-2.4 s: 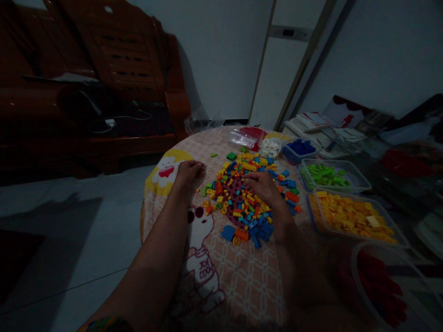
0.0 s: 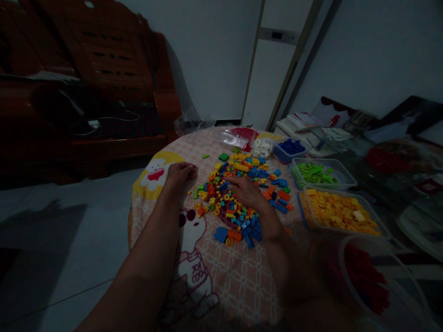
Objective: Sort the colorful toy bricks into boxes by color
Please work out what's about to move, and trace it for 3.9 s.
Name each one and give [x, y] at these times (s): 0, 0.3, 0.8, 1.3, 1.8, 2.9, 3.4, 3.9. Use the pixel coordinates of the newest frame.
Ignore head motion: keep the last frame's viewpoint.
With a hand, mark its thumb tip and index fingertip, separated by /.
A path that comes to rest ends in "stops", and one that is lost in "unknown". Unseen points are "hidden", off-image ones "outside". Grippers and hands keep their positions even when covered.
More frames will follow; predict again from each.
right hand: [227, 187]/[218, 181] [213, 200]/[203, 198] [240, 188]/[233, 188] [241, 183]/[234, 182] [234, 190]/[227, 193] [236, 185]/[233, 190] stops

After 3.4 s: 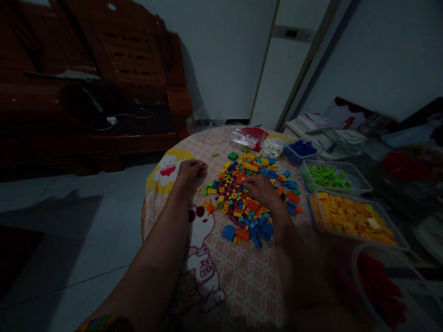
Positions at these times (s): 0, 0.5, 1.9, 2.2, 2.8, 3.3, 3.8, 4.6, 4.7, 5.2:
lime green toy brick: [211, 191] [211, 191] [211, 191] [214, 195] [230, 183] hidden hidden hidden hidden hidden
right hand: [245, 185]/[242, 190] [245, 184]/[241, 189] [225, 191]/[217, 189] [218, 199]/[210, 192] [231, 183]/[229, 177] [306, 168]/[312, 164] [261, 168]/[258, 161] [208, 199]/[202, 191] [203, 204]/[199, 195] [202, 201]/[200, 203]

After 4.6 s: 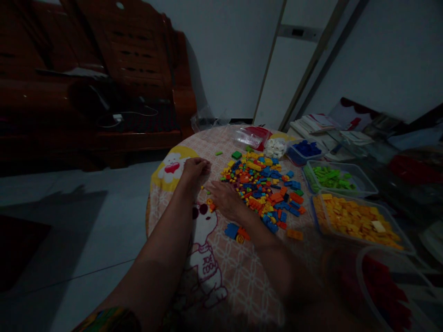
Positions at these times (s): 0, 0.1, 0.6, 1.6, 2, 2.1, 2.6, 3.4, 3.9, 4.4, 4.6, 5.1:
right hand: [211, 197]/[205, 189] [206, 202]/[203, 193] [205, 199]/[203, 200] [285, 163]/[283, 159] [226, 208]/[223, 211] [224, 209]/[221, 210] [228, 190]/[229, 197] [320, 175]/[325, 171] [272, 172]/[273, 174] [254, 197]/[256, 201] [258, 207]/[258, 210] [252, 207]/[252, 207]

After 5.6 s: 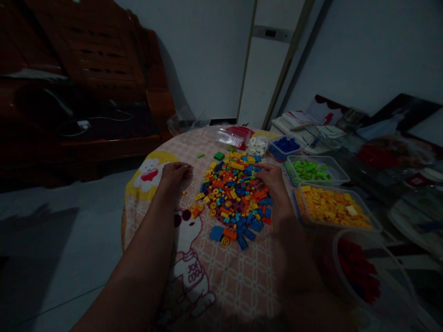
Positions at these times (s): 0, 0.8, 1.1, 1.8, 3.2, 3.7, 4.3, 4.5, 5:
long yellow toy brick: [236, 166] [237, 167] [220, 171] [217, 181] [199, 205] stops
left hand: [189, 167]/[189, 167] [190, 167]/[190, 168] [190, 168]/[190, 168] [191, 167]/[190, 168] [202, 187]/[202, 185] [206, 186]/[207, 185] [216, 184]/[214, 183] [218, 186]/[216, 185] [195, 165]/[195, 164]
right hand: [253, 174]/[252, 168] [243, 168]/[246, 157] [216, 193]/[211, 184] [222, 183]/[217, 172] [227, 181]/[219, 175] [225, 183]/[215, 177] [220, 183]/[216, 183] [219, 183]/[220, 184] [271, 162]/[274, 163]

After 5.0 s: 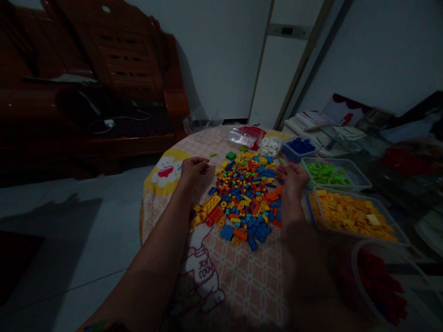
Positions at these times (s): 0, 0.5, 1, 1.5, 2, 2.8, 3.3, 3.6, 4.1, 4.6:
left hand: [208, 163]/[208, 162] [208, 165]/[207, 164] [209, 165]/[208, 165] [210, 166]/[208, 164] [210, 166]/[208, 165] [210, 166]/[209, 166] [212, 167]/[211, 167] [224, 177]/[225, 174] [221, 169]/[219, 169] [218, 168]/[217, 167]
right hand: [285, 163]/[288, 165] [311, 168]/[315, 164] [280, 176]/[278, 177] [269, 172]/[269, 173] [315, 171]/[328, 166] [239, 181]/[233, 172] [245, 178]/[236, 176] [243, 179]/[235, 177] [229, 189]/[225, 188] [231, 190]/[228, 191]

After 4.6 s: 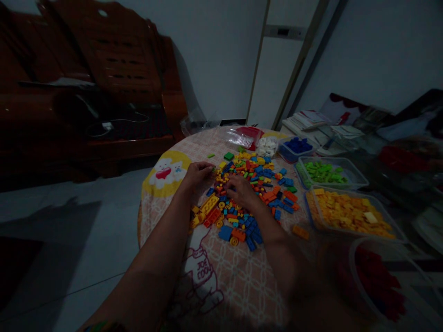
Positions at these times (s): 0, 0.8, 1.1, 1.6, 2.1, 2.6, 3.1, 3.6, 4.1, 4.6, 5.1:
left hand: [216, 169]/[214, 168] [219, 171]/[218, 168] [222, 174]/[222, 169] [226, 184]/[231, 168] [211, 167]/[210, 164] [205, 165]/[203, 162] stops
right hand: [229, 190]/[226, 192] [306, 167]/[317, 156] [257, 166]/[253, 163] [225, 186]/[224, 185] [292, 163]/[297, 162] [275, 163]/[274, 159] [240, 160]/[235, 159] [213, 160]/[206, 160] [236, 151]/[233, 149] [238, 159]/[238, 164] unknown

